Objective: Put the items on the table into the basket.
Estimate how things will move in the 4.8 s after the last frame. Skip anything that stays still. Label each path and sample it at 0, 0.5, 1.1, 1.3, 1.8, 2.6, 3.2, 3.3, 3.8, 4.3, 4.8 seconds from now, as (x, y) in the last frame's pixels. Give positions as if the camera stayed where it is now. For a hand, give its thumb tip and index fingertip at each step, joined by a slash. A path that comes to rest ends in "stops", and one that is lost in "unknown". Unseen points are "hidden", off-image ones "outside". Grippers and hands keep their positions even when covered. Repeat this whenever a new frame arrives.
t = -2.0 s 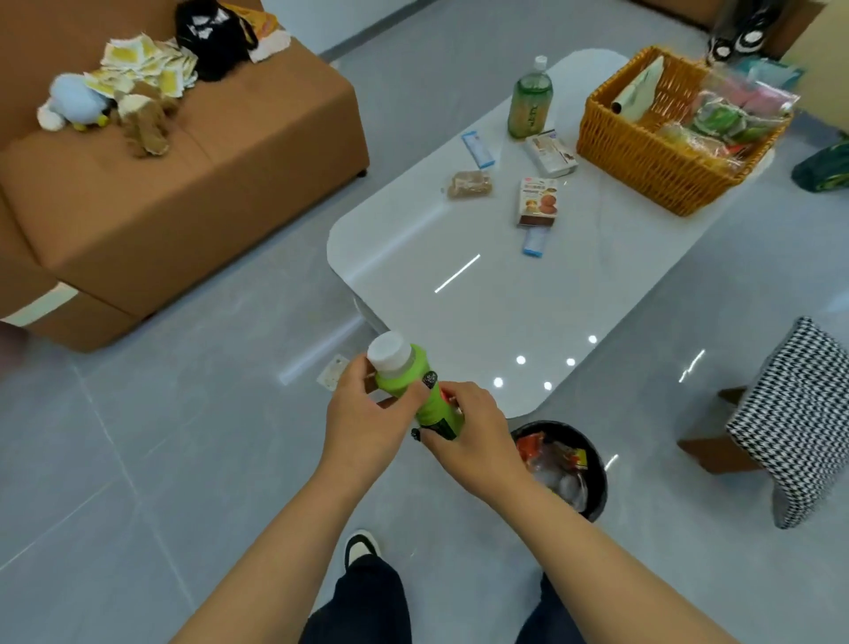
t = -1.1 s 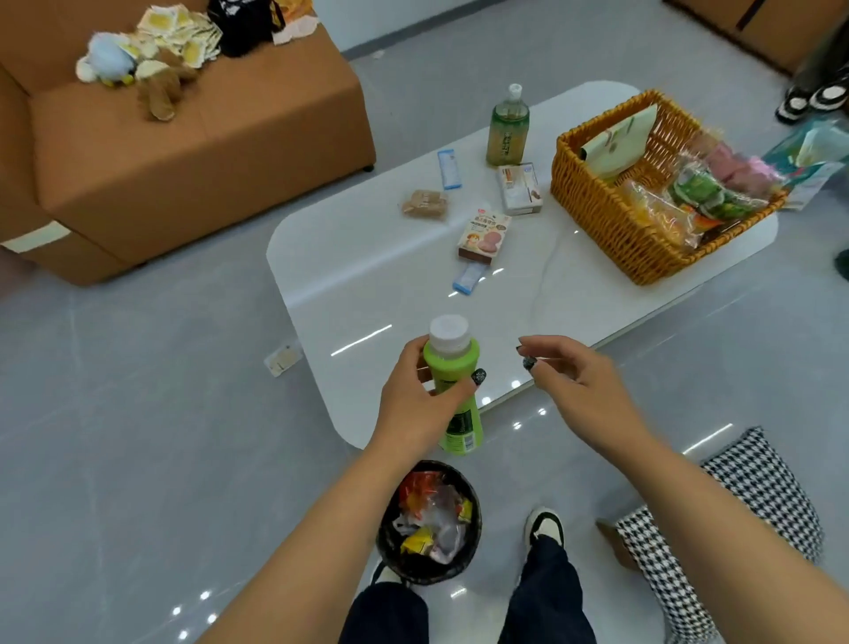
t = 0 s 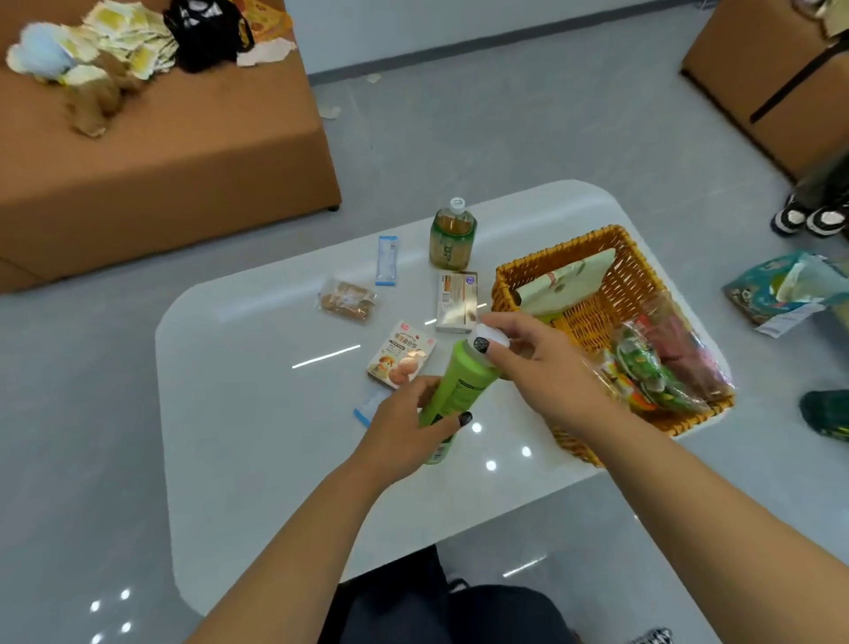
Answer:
lime green bottle with white cap: (462, 385) (563, 341) (632, 260) (623, 263) (610, 264) (631, 250) (598, 269) (598, 268) (604, 267) stops
left hand: (467, 412)/(453, 379) (584, 339)/(573, 317) (583, 270)/(571, 242) (564, 273)/(557, 256) (546, 263)/(547, 264) (546, 290)/(550, 263) (538, 275)/(541, 271) (537, 279)/(539, 274) (556, 275)/(542, 257) (517, 282)/(500, 266) (424, 364)/(386, 337)
right hand: (482, 338)/(477, 315) (576, 288)/(580, 246) (654, 220)/(658, 196) (632, 234)/(633, 208) (622, 253)/(629, 225) (643, 236)/(657, 207) (605, 259)/(612, 235) (605, 258)/(613, 232) (612, 263)/(622, 221) (554, 270)/(548, 242) (439, 329)/(428, 309)

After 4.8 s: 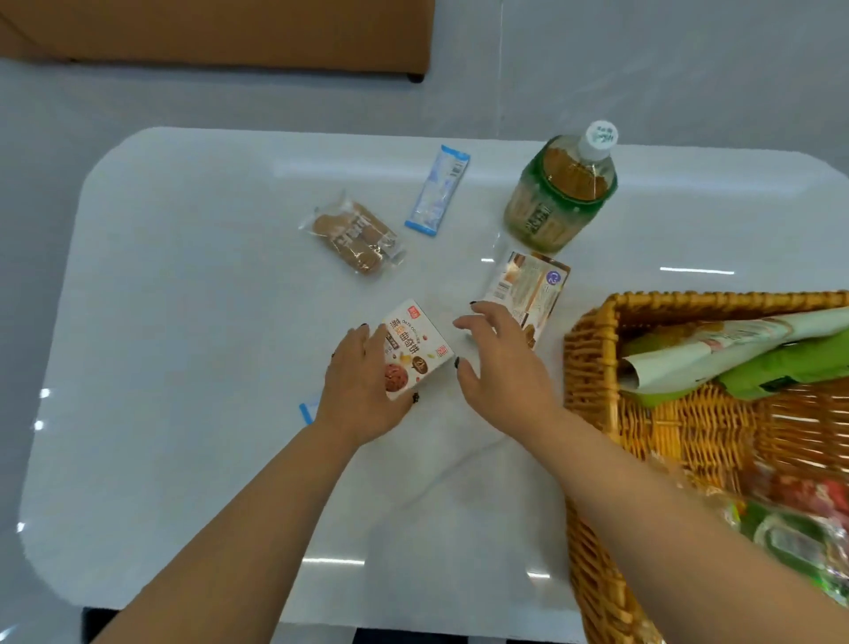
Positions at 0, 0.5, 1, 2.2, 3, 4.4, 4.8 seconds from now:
white cookie box with red logo: (409, 348) (421, 356) (556, 372) (825, 436) (670, 429) hidden (676, 404)
C2 chocolate biscuit box: (525, 293) (525, 293) (516, 293) (550, 397) (597, 417) (754, 461) (706, 462)
left hand: (417, 390)/(379, 322) (441, 397)/(377, 318) (472, 334)/(458, 311) (536, 430)/(539, 393) (551, 454)/(597, 426) (697, 450)/(713, 419) (667, 457)/(660, 414)
right hand: (458, 356)/(456, 314) (443, 354)/(454, 354) (591, 372)/(615, 337) (827, 469)/(829, 407) (703, 431)/(679, 403) (797, 475)/(801, 443) (759, 478)/(734, 447)

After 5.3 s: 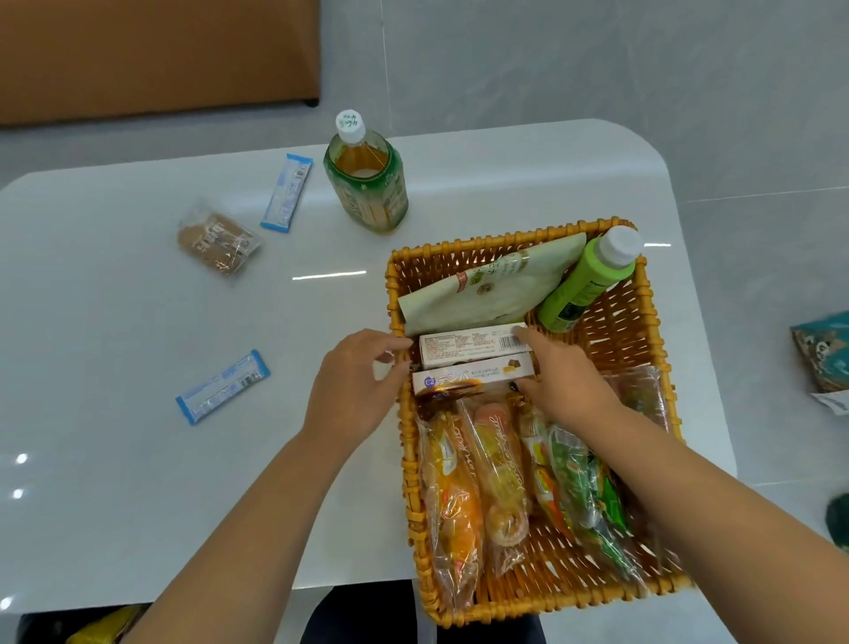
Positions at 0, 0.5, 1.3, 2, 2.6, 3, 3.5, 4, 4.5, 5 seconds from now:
C2 chocolate biscuit box: (474, 374) (490, 360) stops
blue coffee sachet: (223, 386) (223, 386) (244, 357) (171, 319) (200, 286) (270, 298) (471, 310) (555, 338) (559, 326) (543, 352)
blue coffee sachet: (287, 191) (287, 191) (287, 191) (273, 206) (223, 301) (308, 300) (474, 311) (554, 338) (560, 327) (545, 353)
left hand: (405, 358)/(410, 337) (255, 370)/(242, 342) (242, 364)/(229, 360) (176, 290)/(180, 290) (211, 286)/(232, 267) (276, 277)/(279, 263) (471, 302)/(469, 277) (553, 331)/(565, 312) (515, 352)/(510, 304) (501, 365)/(493, 300)
right hand: (517, 380)/(514, 322) (495, 327)/(510, 302) (304, 257)/(308, 253) (266, 223)/(280, 218) (214, 332)/(238, 310) (318, 316)/(321, 287) (483, 331)/(485, 318) (567, 341)/(553, 328) (578, 323)/(577, 324) (549, 350)/(553, 343)

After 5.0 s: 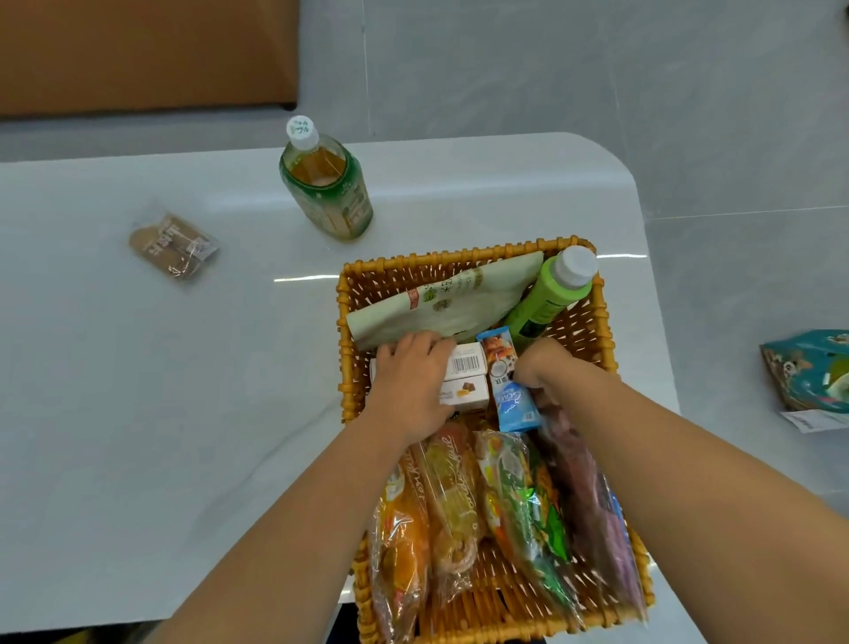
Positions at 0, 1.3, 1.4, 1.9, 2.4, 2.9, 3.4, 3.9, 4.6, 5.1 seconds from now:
blue coffee sachet: (509, 380) (496, 375) (497, 377) (477, 345) (477, 345) (477, 345) (477, 345) (477, 345) hidden hidden
clear packet of brown snacks: (172, 244) (172, 244) (172, 244) (172, 244) (172, 244) (196, 262) (212, 259) (217, 274) (457, 290) (524, 367)
left hand: (461, 396)/(455, 328) (458, 402)/(456, 330) (458, 401)/(455, 330) (276, 304)/(273, 280) (176, 255)/(158, 274) (197, 293)/(192, 289) (233, 258)/(220, 287) (240, 306)/(237, 307) (408, 335)/(422, 313) (469, 402)/(473, 331)
right hand: (513, 378)/(518, 369) (508, 380)/(508, 380) (503, 371)/(500, 378) (360, 276)/(344, 269) (231, 272)/(212, 264) (241, 292)/(225, 287) (258, 322)/(238, 318) (280, 298)/(269, 284) (466, 334)/(464, 300) (535, 367)/(529, 362)

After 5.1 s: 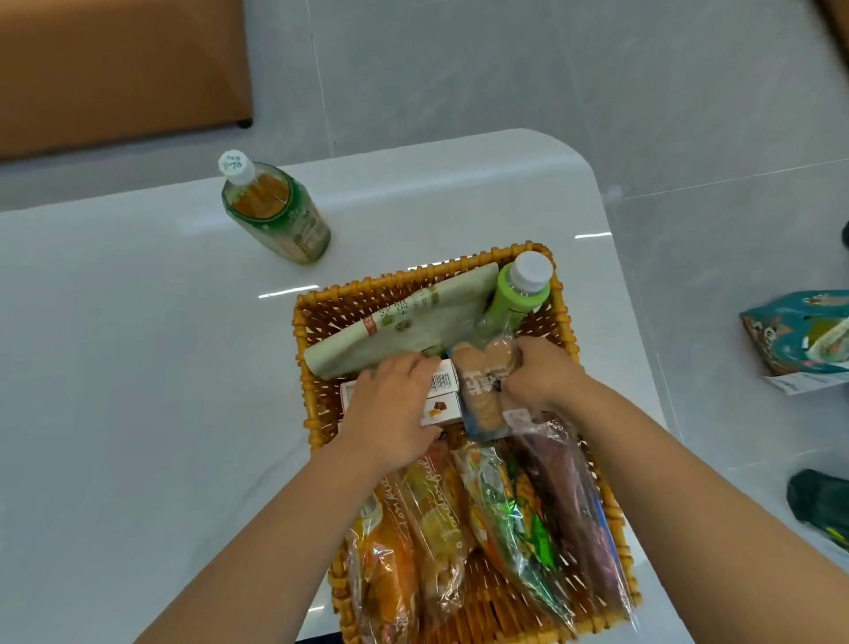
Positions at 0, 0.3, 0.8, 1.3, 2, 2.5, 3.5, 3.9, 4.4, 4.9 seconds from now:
clear packet of brown snacks: (488, 385) (483, 392) (488, 390) (548, 319) stops
wicker basket: (458, 445) (458, 445) (458, 445) (461, 450) (500, 320) (519, 290) (530, 383) (527, 337) stops
left hand: (442, 421)/(439, 348) (429, 425)/(433, 352) (407, 404)/(403, 353) (343, 426)/(286, 397) (366, 284)/(366, 287) (387, 240)/(390, 255) (397, 327)/(381, 324) (264, 223)/(179, 186) (266, 245)/(240, 164) (268, 245)/(236, 166)
right hand: (505, 378)/(498, 373) (498, 393)/(500, 380) (517, 361)/(514, 352) (556, 417)/(579, 373) (623, 289)/(629, 287) (619, 256)/(633, 247) (603, 330)/(646, 313) (364, 164)/(373, 130) (259, 222)/(266, 159) (293, 230)/(258, 127)

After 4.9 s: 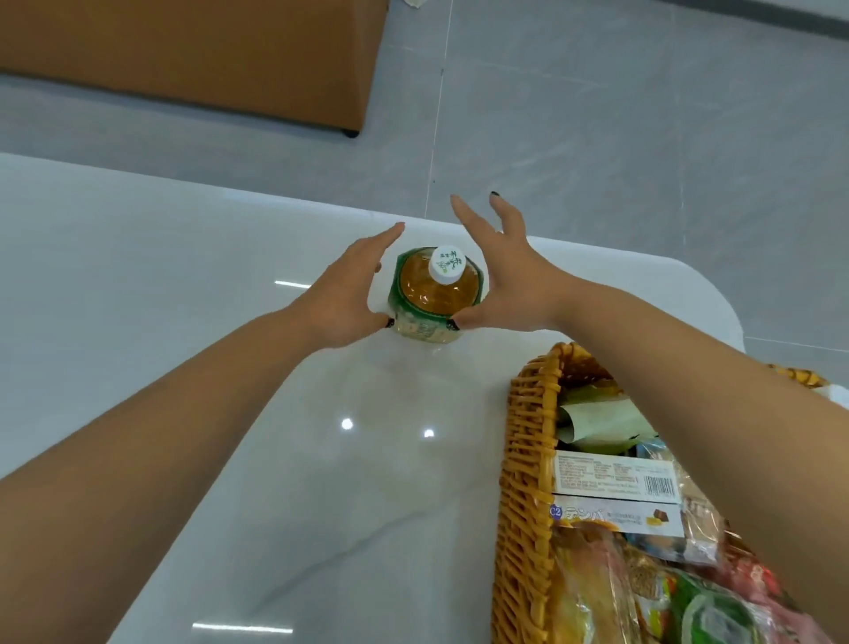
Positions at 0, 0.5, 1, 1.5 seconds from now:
tea bottle with green label: (435, 292) (469, 280) (681, 280) (688, 308)
left hand: (404, 320)/(399, 223) (451, 323)/(456, 240) (660, 321)/(662, 246) (672, 351)/(678, 276)
right hand: (452, 324)/(453, 200) (482, 320)/(472, 242) (700, 324)/(685, 247) (702, 352)/(693, 274)

